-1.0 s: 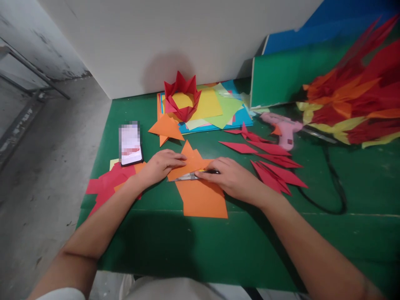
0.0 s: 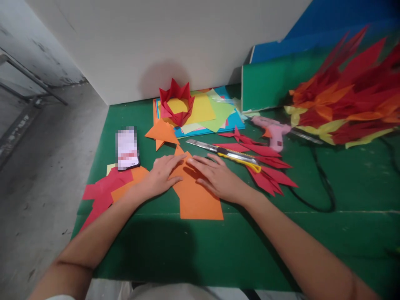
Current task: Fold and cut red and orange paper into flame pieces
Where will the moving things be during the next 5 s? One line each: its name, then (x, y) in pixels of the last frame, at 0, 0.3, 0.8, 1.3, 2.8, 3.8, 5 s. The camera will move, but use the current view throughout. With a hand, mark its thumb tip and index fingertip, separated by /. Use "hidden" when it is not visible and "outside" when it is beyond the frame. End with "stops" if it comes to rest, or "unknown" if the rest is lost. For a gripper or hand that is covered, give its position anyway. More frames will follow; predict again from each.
folded orange paper triangle: (182, 157) (182, 157) (182, 157) (176, 165) (173, 149) stops
orange paper strip: (186, 171) (189, 172) (176, 182) hidden (151, 199) (137, 194) (137, 194)
orange paper sheet: (193, 191) (193, 191) (193, 191) (193, 191) (193, 191) (195, 186) (194, 176)
left hand: (182, 175)/(186, 158) (183, 183)/(187, 174) (159, 195)/(171, 191) (180, 212)/(185, 189) (173, 192)/(176, 168) (183, 174)/(178, 156) (189, 170)/(184, 169)
right hand: (199, 177)/(187, 161) (197, 179)/(187, 159) (197, 179)/(185, 169) (197, 179)/(184, 166) (197, 179)/(185, 168) (208, 177)/(209, 145) (203, 183)/(199, 183)

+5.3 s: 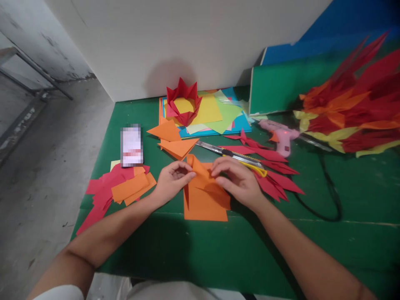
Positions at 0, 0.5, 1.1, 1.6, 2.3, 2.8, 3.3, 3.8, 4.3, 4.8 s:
orange paper sheet: (206, 182) (206, 184) (204, 187) (205, 188) (206, 190) (206, 196) (207, 196) (207, 199) (206, 200) (203, 204)
left hand: (197, 174)/(190, 172) (199, 177)/(188, 167) (199, 177)/(188, 167) (201, 180)/(191, 167) (200, 181)/(194, 178) (197, 183)/(203, 184) (197, 183)/(206, 184) (196, 185)/(208, 184) (194, 186)/(213, 187) (192, 189)/(218, 186)
right hand: (214, 178)/(210, 176) (204, 175)/(212, 184) (201, 177)/(201, 179) (201, 176)/(205, 178) (203, 175)/(208, 177) (205, 171)/(211, 177) (204, 172)/(213, 178) (207, 168)/(211, 176) (206, 169)/(210, 175) (206, 171)/(211, 175)

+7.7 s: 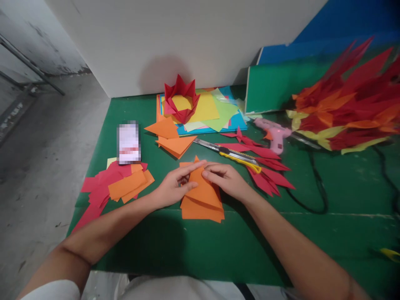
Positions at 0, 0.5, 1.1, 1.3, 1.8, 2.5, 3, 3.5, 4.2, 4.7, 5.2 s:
orange paper sheet: (202, 190) (196, 174) (193, 181) (192, 179) (201, 168) (218, 169) (197, 180) (197, 177) (197, 169) stops
left hand: (200, 182)/(206, 162) (187, 164)/(184, 142) (185, 160)/(182, 164) (172, 155)/(173, 158) (174, 155)/(170, 156) (183, 164)/(184, 159) (187, 171)/(195, 171) (191, 174)/(197, 174) (191, 176)/(196, 166) (190, 176)/(198, 176) (189, 176)/(197, 176)
right hand: (201, 172)/(211, 183) (206, 172)/(218, 183) (203, 178)/(211, 189) (208, 171)/(217, 182) (233, 158)/(215, 147) (235, 164)/(236, 162) (209, 185)/(196, 186) (206, 189)/(203, 189) (200, 172)/(205, 173) (201, 172)/(203, 167) (201, 172)/(203, 167)

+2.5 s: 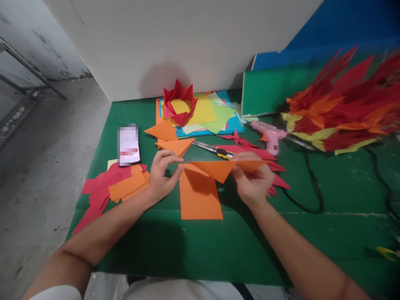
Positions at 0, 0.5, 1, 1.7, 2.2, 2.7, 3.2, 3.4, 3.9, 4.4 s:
orange paper sheet: (216, 169) (195, 181) (196, 178) (196, 170) stops
left hand: (182, 166)/(183, 160) (186, 172)/(193, 172) (190, 175)/(196, 175) (190, 177)/(195, 167) (189, 177)/(197, 177) stops
right hand: (232, 164)/(233, 162) (207, 186)/(195, 186) (204, 189)/(202, 189) (199, 173)/(204, 175) (200, 173)/(201, 168) (200, 173)/(202, 168) (199, 172)/(201, 168) (205, 170)/(205, 168) (218, 175)/(206, 180) (217, 177)/(204, 182)

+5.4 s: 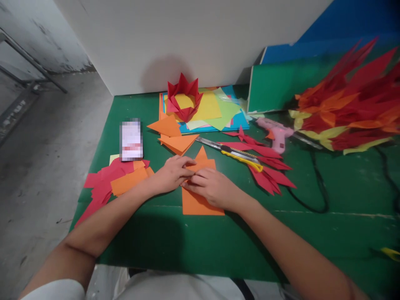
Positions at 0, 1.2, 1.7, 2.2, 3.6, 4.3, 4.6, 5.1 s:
yellow utility knife: (228, 152) (228, 152) (228, 152) (228, 152) (239, 153) (223, 170) stops
left hand: (188, 173)/(194, 177) (190, 173)/(198, 176) (188, 173)/(194, 177) (190, 173)/(197, 175) (195, 183)/(192, 177) (189, 171)/(194, 173) (186, 169)/(198, 168) (161, 141)/(163, 133)
right hand: (195, 187)/(182, 185) (200, 185)/(186, 183) (197, 187)/(180, 187) (200, 184)/(185, 184) (242, 160)/(234, 148) (222, 171)/(211, 166) (226, 169)/(213, 169) (225, 170)/(212, 169)

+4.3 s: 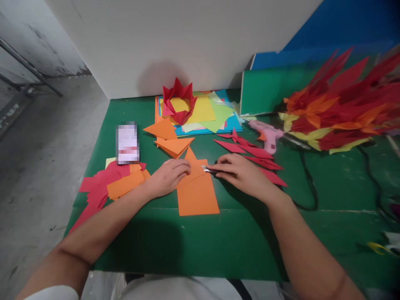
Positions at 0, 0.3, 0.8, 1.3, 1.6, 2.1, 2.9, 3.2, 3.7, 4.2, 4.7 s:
yellow utility knife: (217, 171) (216, 169) (216, 169) (216, 170) (215, 169) (216, 170) (216, 172) (215, 173) (212, 177) (205, 180) (218, 158)
left hand: (185, 173)/(190, 175) (182, 171)/(194, 170) (156, 144)/(159, 136) (141, 135)/(144, 129) (178, 168)/(193, 170) (181, 170)/(191, 169) (181, 172)/(192, 170) (182, 173)/(192, 170) (182, 172)/(193, 171) (183, 172)/(193, 170) (187, 183)/(194, 168)
right hand: (217, 172)/(207, 168) (220, 170)/(208, 170) (220, 171)/(208, 171) (220, 171)/(208, 171) (221, 171)/(208, 170) (222, 171)/(209, 171) (221, 173)/(206, 175) (220, 175)/(205, 176) (212, 178)/(199, 181) (205, 183)/(192, 184) (226, 162)/(211, 157)

